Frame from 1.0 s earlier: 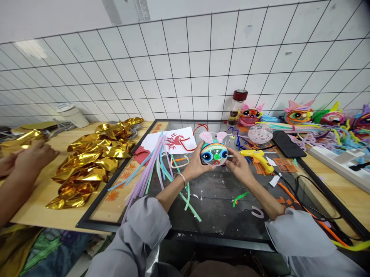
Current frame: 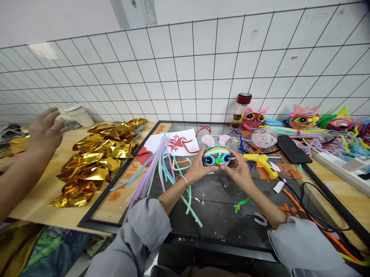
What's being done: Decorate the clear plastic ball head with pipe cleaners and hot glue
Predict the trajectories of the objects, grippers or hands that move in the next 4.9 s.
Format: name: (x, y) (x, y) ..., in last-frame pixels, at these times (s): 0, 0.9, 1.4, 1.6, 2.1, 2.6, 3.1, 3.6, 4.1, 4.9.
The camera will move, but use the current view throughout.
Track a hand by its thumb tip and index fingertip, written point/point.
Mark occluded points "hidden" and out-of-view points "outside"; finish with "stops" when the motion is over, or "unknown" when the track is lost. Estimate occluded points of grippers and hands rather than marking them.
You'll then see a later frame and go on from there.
short orange pipe cleaner: (182, 162) (182, 162) (182, 162) (182, 162) (182, 162) (182, 162) hidden hidden hidden (206, 150)
left hand: (219, 168)/(206, 145) (219, 171)/(206, 143) (219, 171)/(206, 143) (218, 170)/(206, 143) (218, 172)/(205, 144) (209, 170)/(203, 146) (186, 150)/(187, 149) (189, 162)/(187, 158) (185, 152)/(186, 155) (198, 152)/(200, 148)
right hand: (220, 166)/(225, 150) (222, 167)/(228, 149) (223, 167)/(229, 149) (223, 167)/(229, 149) (224, 165)/(231, 148) (230, 161)/(235, 149) (247, 160)/(243, 164) (232, 169)/(226, 165) (232, 171)/(226, 166) (227, 165)/(226, 154)

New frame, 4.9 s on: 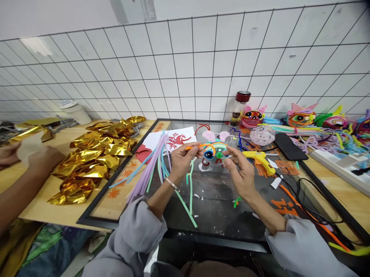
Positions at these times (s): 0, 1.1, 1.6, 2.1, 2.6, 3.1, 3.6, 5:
short orange pipe cleaner: (205, 146) (216, 153) (221, 157) (217, 161) (215, 169) (215, 172) (215, 175) (220, 162)
left hand: (198, 148)/(199, 144) (212, 153)/(211, 152) (212, 155)/(212, 157) (207, 152)/(206, 159) (193, 146)/(193, 159) (215, 159)/(216, 162) (219, 161)/(218, 171) (194, 151)/(195, 159)
right hand: (226, 161)/(225, 150) (228, 156)/(222, 155) (235, 157)/(231, 160) (231, 164)/(229, 169) (232, 164)/(228, 167) (230, 165)/(225, 167) (228, 167)/(224, 169) (221, 173)/(219, 179)

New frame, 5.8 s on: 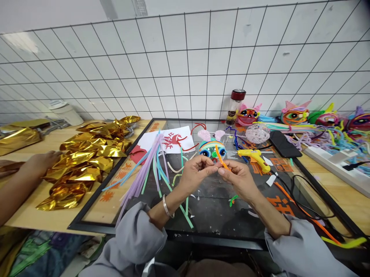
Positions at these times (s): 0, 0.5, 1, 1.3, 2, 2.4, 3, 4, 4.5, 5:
short orange pipe cleaner: (221, 159) (220, 161) (215, 162) (213, 163) (215, 160) (212, 163) (212, 164) (215, 164) (213, 165) (216, 168)
left hand: (219, 168)/(212, 167) (219, 170)/(213, 171) (214, 169)/(214, 175) (212, 169)/(213, 176) (206, 162)/(204, 169) (205, 162)/(207, 168) (210, 165)/(213, 170) (213, 169)/(213, 175) (195, 156)/(198, 163) (210, 168)/(213, 168)
right hand: (219, 170)/(216, 169) (219, 169)/(220, 175) (220, 170)/(218, 173) (216, 174)/(215, 180) (218, 172)/(214, 176) (218, 174)/(213, 178) (216, 176)/(213, 179) (217, 173)/(218, 182) (215, 173)/(217, 184) (221, 167)/(218, 174)

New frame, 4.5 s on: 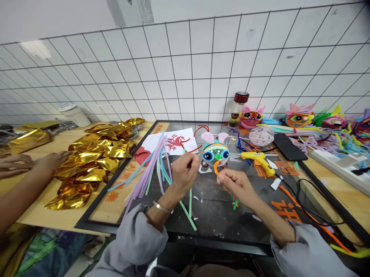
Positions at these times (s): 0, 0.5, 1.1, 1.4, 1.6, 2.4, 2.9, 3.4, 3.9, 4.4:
short orange pipe cleaner: (216, 167) (219, 170) (222, 171) (223, 170) (225, 166) (217, 165) (220, 170) (227, 164) (221, 158) (217, 162)
left hand: (198, 158)/(200, 164) (213, 170)/(216, 170) (212, 170)/(215, 174) (213, 169)/(214, 174) (211, 167)/(210, 173) (208, 163)/(208, 169) (208, 166)/(209, 168) (211, 165)/(212, 167) (218, 167)/(219, 172) (221, 171)/(224, 173)
right hand: (218, 175)/(219, 186) (224, 169)/(221, 176) (230, 169)/(232, 179) (233, 166)/(236, 176) (239, 160)/(243, 171) (228, 168)/(225, 171) (230, 173)/(233, 180) (239, 162)/(247, 175) (225, 168)/(224, 172) (222, 168)/(225, 177)

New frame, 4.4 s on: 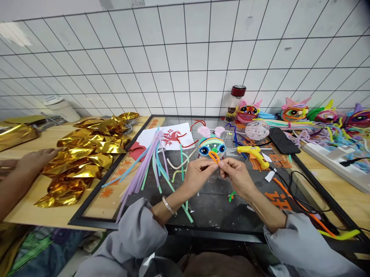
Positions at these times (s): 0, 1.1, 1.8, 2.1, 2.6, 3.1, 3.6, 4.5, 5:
short orange pipe cleaner: (214, 156) (216, 155) (214, 141) (214, 141) (212, 141) (212, 142) (215, 142) (221, 159) (223, 163)
left hand: (218, 165)/(220, 167) (210, 156)/(208, 161) (209, 143)/(206, 147) (209, 143)/(206, 148) (207, 144)/(206, 147) (206, 144)/(206, 147) (209, 145)/(206, 149) (217, 164)/(212, 172) (220, 170)/(214, 177)
right hand: (219, 162)/(222, 171) (222, 154)/(223, 154) (219, 145)/(217, 141) (220, 144)/(216, 145) (221, 142)/(216, 144) (220, 142)/(215, 144) (222, 143)/(219, 144) (227, 156)/(229, 153) (228, 157)/(229, 155)

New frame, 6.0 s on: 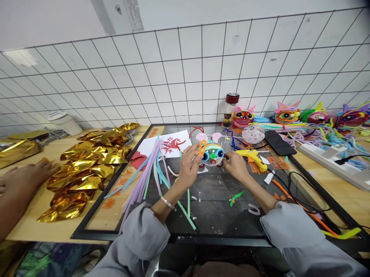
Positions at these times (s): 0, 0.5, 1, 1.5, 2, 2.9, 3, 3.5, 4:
clear plastic ball head with blue eyes and pink ears: (212, 154) (211, 154) (211, 154) (210, 155) (210, 157) (208, 166) stops
short orange pipe cleaner: (202, 148) (212, 154) (212, 156) (191, 147) (197, 150) (190, 146) stops
left hand: (201, 155)/(203, 158) (208, 161)/(210, 162) (207, 162)/(209, 164) (193, 149)/(191, 155) (200, 152)/(197, 158) (189, 154)/(192, 160) (188, 154)/(192, 159) (189, 152)/(192, 157) (188, 150)/(191, 156)
right hand: (224, 159)/(223, 159) (222, 160)/(223, 161) (224, 158)/(222, 157) (221, 161)/(216, 154) (223, 164)/(217, 156) (221, 169)/(217, 167) (222, 169)/(216, 166) (225, 161)/(218, 155) (213, 150)/(214, 150)

